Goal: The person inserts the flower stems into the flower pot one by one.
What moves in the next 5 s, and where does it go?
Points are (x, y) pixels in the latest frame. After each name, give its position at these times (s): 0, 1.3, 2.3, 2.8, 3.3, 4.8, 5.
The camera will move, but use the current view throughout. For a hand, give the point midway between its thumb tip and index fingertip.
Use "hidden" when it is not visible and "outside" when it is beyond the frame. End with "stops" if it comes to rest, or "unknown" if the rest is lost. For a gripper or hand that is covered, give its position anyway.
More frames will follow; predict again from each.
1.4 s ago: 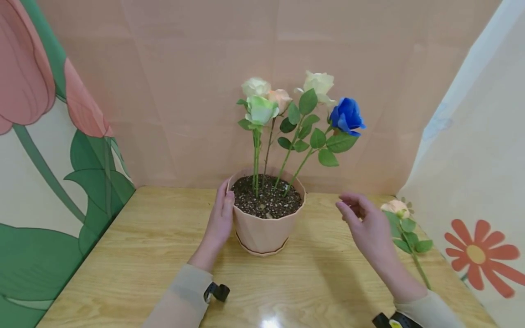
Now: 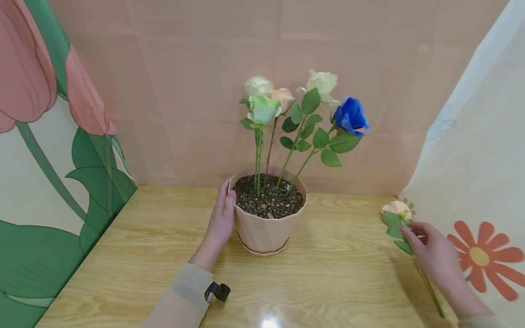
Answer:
peach rose with leafy stem: (399, 231) (399, 231) (405, 237) (403, 237) (407, 228) (407, 174) (412, 170)
right hand: (414, 228) (428, 249) (427, 263) (428, 266) (428, 256) (395, 215) (393, 210)

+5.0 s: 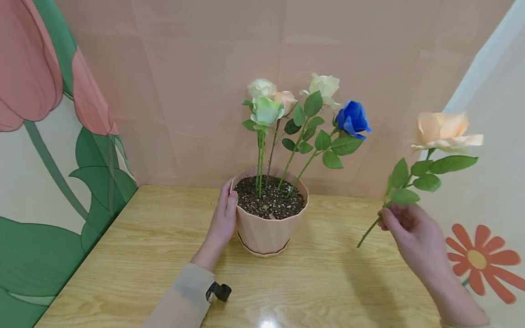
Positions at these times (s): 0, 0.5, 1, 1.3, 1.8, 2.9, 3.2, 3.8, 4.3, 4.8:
peach rose with leafy stem: (417, 172) (410, 151) (372, 129) (339, 120) (310, 119) (294, 124) (289, 130) (288, 135) (287, 135) hidden
right hand: (394, 212) (379, 199) (348, 181) (325, 172) (301, 163) (287, 167) (285, 172) (284, 175) (282, 176) unknown

